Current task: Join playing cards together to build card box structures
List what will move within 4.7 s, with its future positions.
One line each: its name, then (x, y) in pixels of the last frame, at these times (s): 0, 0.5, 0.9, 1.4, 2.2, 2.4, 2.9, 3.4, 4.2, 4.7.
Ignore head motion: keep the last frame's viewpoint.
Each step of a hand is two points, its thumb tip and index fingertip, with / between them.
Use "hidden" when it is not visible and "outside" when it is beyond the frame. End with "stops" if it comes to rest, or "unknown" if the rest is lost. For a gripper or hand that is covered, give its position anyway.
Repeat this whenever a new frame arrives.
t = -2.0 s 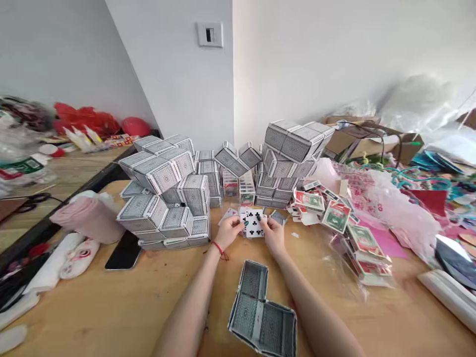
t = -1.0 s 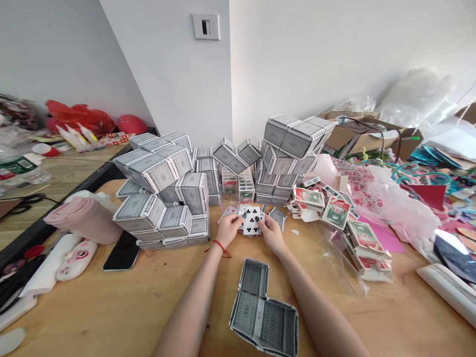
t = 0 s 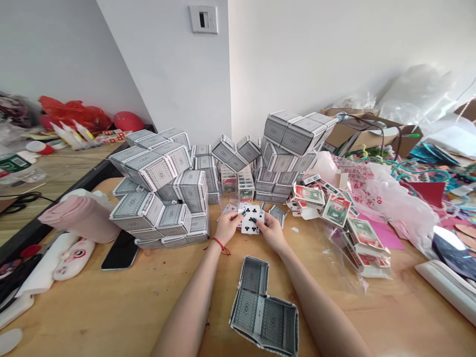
left hand: (244, 216)/(241, 225) (242, 215)/(243, 222) (244, 218)/(248, 217) (250, 222)/(252, 217) (251, 221)/(247, 222) (251, 220)/(247, 223) (244, 214)/(245, 222) (248, 215)/(242, 227) (250, 220)/(244, 231) (249, 220)/(245, 231)

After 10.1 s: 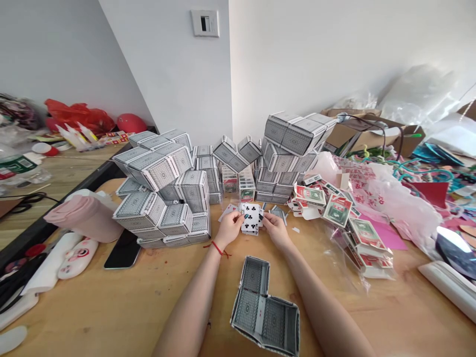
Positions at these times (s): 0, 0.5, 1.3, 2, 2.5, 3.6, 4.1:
left hand: (245, 217)/(243, 224) (253, 222)/(250, 231) (253, 223)/(252, 231) (247, 219)/(247, 226) (252, 222)/(252, 229) (247, 221)/(245, 231) (256, 220)/(254, 213)
right hand: (261, 218)/(255, 216) (264, 218)/(260, 217) (266, 217)/(263, 212) (261, 218)/(258, 213) (262, 219)/(261, 215) (258, 216)/(254, 222) (253, 221)/(247, 223)

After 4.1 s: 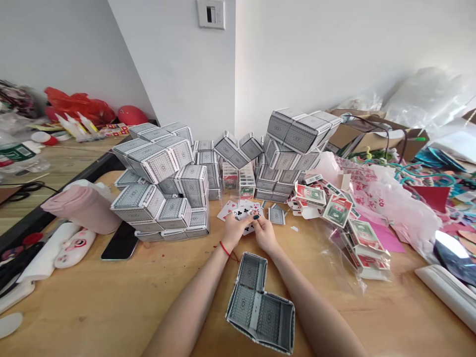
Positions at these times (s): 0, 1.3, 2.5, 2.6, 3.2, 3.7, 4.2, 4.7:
left hand: (255, 218)/(253, 211) (247, 211)/(247, 209) (251, 215)/(249, 222) (251, 216)/(249, 223) (249, 215)/(250, 217) (246, 213)/(246, 218) (246, 213)/(245, 218) (249, 215)/(249, 217)
right hand: (252, 218)/(246, 220) (249, 220)/(246, 228) (259, 214)/(257, 218) (257, 216)/(256, 219) (257, 214)/(257, 218) (256, 215)/(255, 218) (255, 217)/(254, 219) (264, 211)/(261, 211)

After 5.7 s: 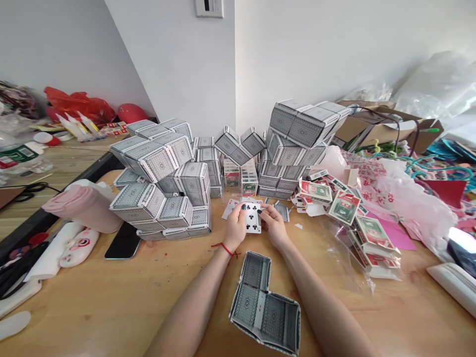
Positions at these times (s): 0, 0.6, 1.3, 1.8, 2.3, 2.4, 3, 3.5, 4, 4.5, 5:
black-suited playing cards: (252, 218) (253, 220) (253, 224) (253, 226) (252, 224) (251, 224) (249, 224) (251, 225) (251, 224) (250, 208) (253, 220)
left hand: (245, 209)/(250, 204) (246, 212)/(252, 209) (245, 214)/(250, 217) (247, 216)/(253, 213) (253, 214)/(255, 212) (252, 213)/(254, 212) (248, 209)/(253, 212) (249, 212)/(248, 222) (248, 210)/(252, 216) (245, 209)/(246, 211) (248, 211)/(250, 213)
right hand: (260, 213)/(260, 208) (262, 213)/(260, 210) (262, 214)/(259, 213) (259, 214)/(260, 219) (257, 215)/(253, 217) (257, 215)/(252, 216) (255, 218)/(250, 217) (254, 218)/(252, 221) (255, 219)/(253, 221) (261, 211)/(261, 215) (256, 215)/(255, 216)

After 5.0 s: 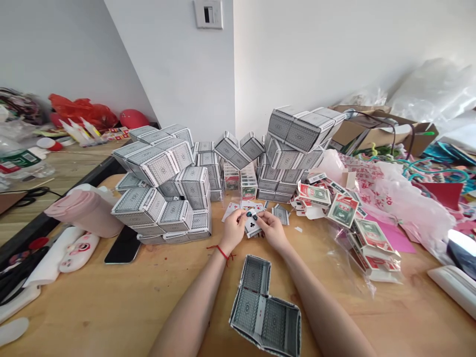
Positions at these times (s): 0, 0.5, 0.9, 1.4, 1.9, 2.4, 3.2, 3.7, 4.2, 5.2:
right hand: (256, 218)/(255, 219) (258, 216)/(261, 215) (257, 218)/(257, 215) (257, 218)/(257, 214) (256, 220)/(256, 216) (256, 219)/(259, 218) (257, 218)/(256, 216) (254, 222)/(249, 227) (252, 222)/(245, 221) (253, 228)/(248, 226)

